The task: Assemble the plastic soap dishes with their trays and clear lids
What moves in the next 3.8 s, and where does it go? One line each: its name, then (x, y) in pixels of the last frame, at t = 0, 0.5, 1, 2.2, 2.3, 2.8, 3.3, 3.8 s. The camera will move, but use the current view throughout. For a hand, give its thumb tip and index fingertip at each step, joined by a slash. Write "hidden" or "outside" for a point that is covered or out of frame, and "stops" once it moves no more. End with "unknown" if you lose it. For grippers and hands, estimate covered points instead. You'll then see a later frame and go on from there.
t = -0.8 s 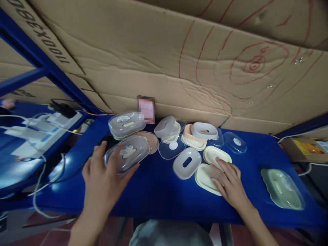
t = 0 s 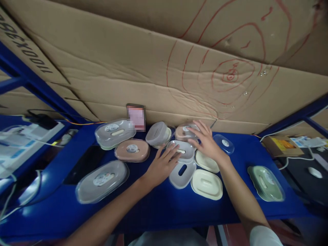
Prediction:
gray slotted soap dish: (181, 150) (175, 149) (173, 151) (183, 153) stops
gray slotted soap dish: (102, 182) (102, 182) (114, 182) (151, 177) (150, 177) (173, 150) (197, 133) (191, 136)
peach slotted soap dish: (132, 151) (132, 151) (132, 151) (132, 151) (132, 151) (132, 151) (132, 151) (139, 173)
cream soap tray: hidden hidden hidden (161, 200) (160, 201) (155, 181) (165, 131) (136, 156)
cream soap tray: (181, 161) (176, 159) (171, 162) hidden hidden (181, 163) stops
clear lid with sticker: (102, 180) (102, 180) (112, 179) (177, 148) (177, 148) hidden hidden hidden
clear lid with sticker: (132, 148) (132, 148) (132, 148) (132, 148) (132, 148) (132, 148) (132, 148) (137, 172)
left hand: (176, 161)/(182, 154) (170, 158)/(174, 152) (116, 187)/(109, 169) (150, 192)/(156, 184) (147, 194)/(149, 189) (150, 198)/(155, 193) (161, 145)/(166, 136) (143, 182)/(139, 166)
right hand: (189, 140)/(187, 130) (177, 160)/(174, 155) (174, 162)/(174, 156) (162, 188)/(157, 175) (161, 186)/(158, 181) (183, 156)/(179, 152) (200, 141)/(196, 137) (162, 177)/(155, 168)

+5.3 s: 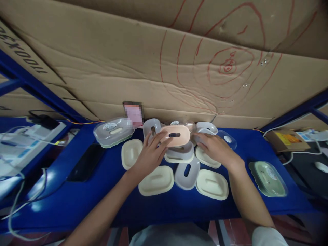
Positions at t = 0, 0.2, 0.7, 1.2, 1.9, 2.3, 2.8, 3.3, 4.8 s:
gray slotted soap dish: (202, 140) (206, 143) (212, 145) stops
gray slotted soap dish: (114, 131) (114, 131) (114, 131) (114, 131) (114, 131) (115, 132) (161, 159) (173, 132) (176, 120)
green slotted soap dish: (114, 143) (114, 143) (114, 143) (114, 143) (114, 143) (114, 143) (114, 143) (114, 143) (122, 132)
cream soap tray: (132, 154) (132, 154) (132, 154) (135, 154) (208, 126) stops
cream soap tray: (156, 180) (159, 180) (152, 179) (168, 154) (163, 158) (189, 123) stops
clear lid with sticker: (112, 128) (112, 128) (112, 128) (112, 128) (112, 128) (113, 129) (159, 157) (201, 119) (208, 123)
left hand: (165, 148)/(172, 140) (158, 183)/(162, 172) (153, 191)/(151, 189) (143, 170)/(138, 161) (143, 177)/(149, 171) (118, 139)/(109, 123) (158, 173)/(155, 149) (169, 142)/(170, 130) (118, 143)/(112, 128)
right hand: (199, 143)/(193, 136) (199, 140)/(197, 142) (159, 196)/(153, 176) (175, 167)/(170, 153) (172, 173)/(165, 167) (189, 136)/(187, 125) (173, 176)/(160, 154) (203, 128)/(203, 114) (180, 140)/(179, 131)

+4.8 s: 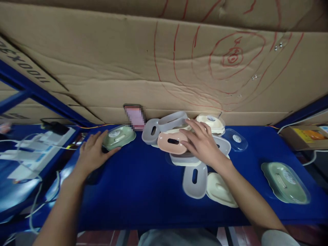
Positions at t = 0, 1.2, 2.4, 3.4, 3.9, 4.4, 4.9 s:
gray slotted soap dish: (195, 178) (195, 178) (195, 178) (195, 178) (195, 178) (187, 183) (178, 194)
gray slotted soap dish: (173, 121) (173, 121) (173, 121) (171, 143) (173, 141) stops
peach slotted soap dish: (173, 142) (172, 144) (172, 144) (172, 144) (172, 144) (139, 172) (135, 175)
green slotted soap dish: (119, 137) (166, 117) (171, 117) (174, 120) (174, 121) (172, 122) (172, 122)
cream soap tray: (174, 131) (174, 131) (174, 131) (179, 130) (191, 143) stops
clear lid with sticker: (117, 135) (197, 127) hidden hidden hidden hidden hidden
left hand: (120, 146)/(113, 132) (163, 119)/(159, 122) (165, 121)/(165, 115) (172, 125)/(171, 122) (167, 126)/(172, 118) (148, 198)/(151, 186) (171, 211)/(176, 207)
right hand: (182, 141)/(180, 131) (199, 128)/(191, 118) (196, 137)/(180, 134) (180, 143)/(175, 130) (195, 132)/(191, 123) (194, 211)/(184, 198) (219, 209)/(215, 189)

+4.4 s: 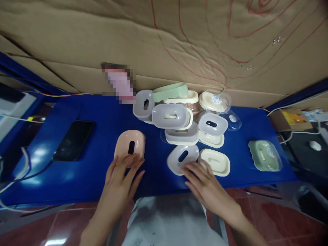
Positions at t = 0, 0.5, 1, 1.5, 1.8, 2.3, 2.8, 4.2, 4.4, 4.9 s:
gray slotted soap dish: (183, 158) (174, 168) (184, 166) (182, 163) (168, 164) (173, 166) (171, 165) (171, 171) (173, 171) (176, 172)
cream soap tray: (215, 162) (209, 164) (185, 169) hidden hidden hidden hidden hidden hidden hidden
cream soap tray: (182, 141) (182, 141) (182, 141) (182, 141) (182, 141) (182, 141) (182, 141) (163, 131) stops
left hand: (142, 172)/(146, 161) (167, 182)/(173, 178) (180, 183)/(183, 177) (175, 179)/(182, 174) (165, 177)/(166, 173) (167, 176)/(171, 171) (164, 149)/(166, 149) (163, 184)/(165, 165) (165, 183)/(168, 163) (170, 185)/(172, 166)
right hand: (189, 181)/(180, 171) (209, 178)/(208, 163) (194, 179)/(189, 165) (200, 172)/(196, 157) (210, 148)/(205, 139) (207, 140)/(204, 129) (191, 152)/(190, 136) (179, 182)/(170, 169) (180, 182)/(172, 169) (184, 185)/(178, 170)

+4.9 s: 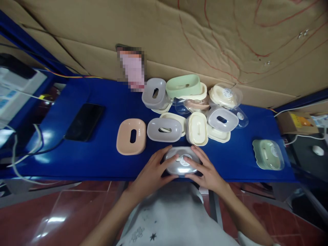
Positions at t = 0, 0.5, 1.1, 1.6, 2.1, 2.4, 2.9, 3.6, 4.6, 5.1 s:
gray slotted soap dish: (181, 162) (178, 165) (81, 141) (113, 118) stops
gray slotted soap dish: (165, 130) (165, 130) (165, 130) (165, 130) (174, 130) (189, 125) (177, 148) (166, 154) (169, 150) (162, 155)
peach slotted soap dish: (132, 137) (132, 137) (133, 137) (170, 166) (139, 148) (131, 136) stops
cream soap tray: (174, 119) (174, 119) (174, 119) (174, 119) (174, 119) (174, 119) (165, 153) hidden hidden hidden
clear lid with sticker: (182, 160) (179, 163) (80, 138) (113, 115) stops
clear lid with sticker: (185, 105) (185, 105) (185, 105) (185, 105) (185, 105) (185, 105) (185, 105) (185, 105) (190, 127) (186, 122)
left hand: (174, 174)/(179, 155) (172, 175)/(177, 158) (97, 154)/(46, 143) (120, 137)/(93, 119) (138, 161)/(140, 157) (154, 146)/(162, 136) (157, 167)/(160, 162) (154, 167)/(158, 160) (162, 162)/(167, 158) (156, 167)/(159, 164)
right hand: (187, 174)/(185, 160) (184, 178)/(180, 163) (136, 179)/(130, 159) (183, 156)/(172, 148) (180, 144)/(176, 136) (195, 141)/(194, 134) (183, 164)/(176, 157) (195, 141)/(188, 132) (192, 141)/(199, 124) (175, 134)/(179, 124)

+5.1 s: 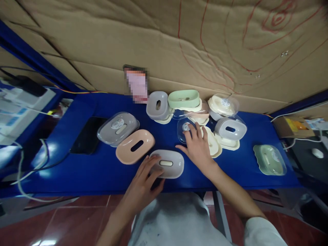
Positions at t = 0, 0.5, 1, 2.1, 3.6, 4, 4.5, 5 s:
gray slotted soap dish: (166, 164) (170, 167) (170, 168) (152, 140) (151, 133) stops
peach slotted soap dish: (135, 146) (135, 146) (135, 146) (155, 174) (177, 160) (191, 156) (174, 153) (172, 156)
cream soap tray: (211, 141) (211, 141) (211, 141) (211, 141) (199, 157) hidden hidden hidden
clear lid with sticker: (188, 130) (170, 163) (171, 166) (152, 137) (151, 130) stops
left hand: (161, 176)/(164, 173) (164, 179)/(159, 157) (163, 178)/(164, 157) (148, 189)/(150, 185) (169, 174)/(174, 171) (187, 169)/(192, 162) (169, 170)/(175, 160) (166, 172)/(175, 164)
right hand: (178, 142)/(182, 133) (179, 183)/(170, 169) (179, 188)/(167, 180) (165, 153)/(154, 139) (200, 170)/(203, 155) (200, 169)/(195, 161) (184, 164)/(178, 153) (190, 110)/(187, 106)

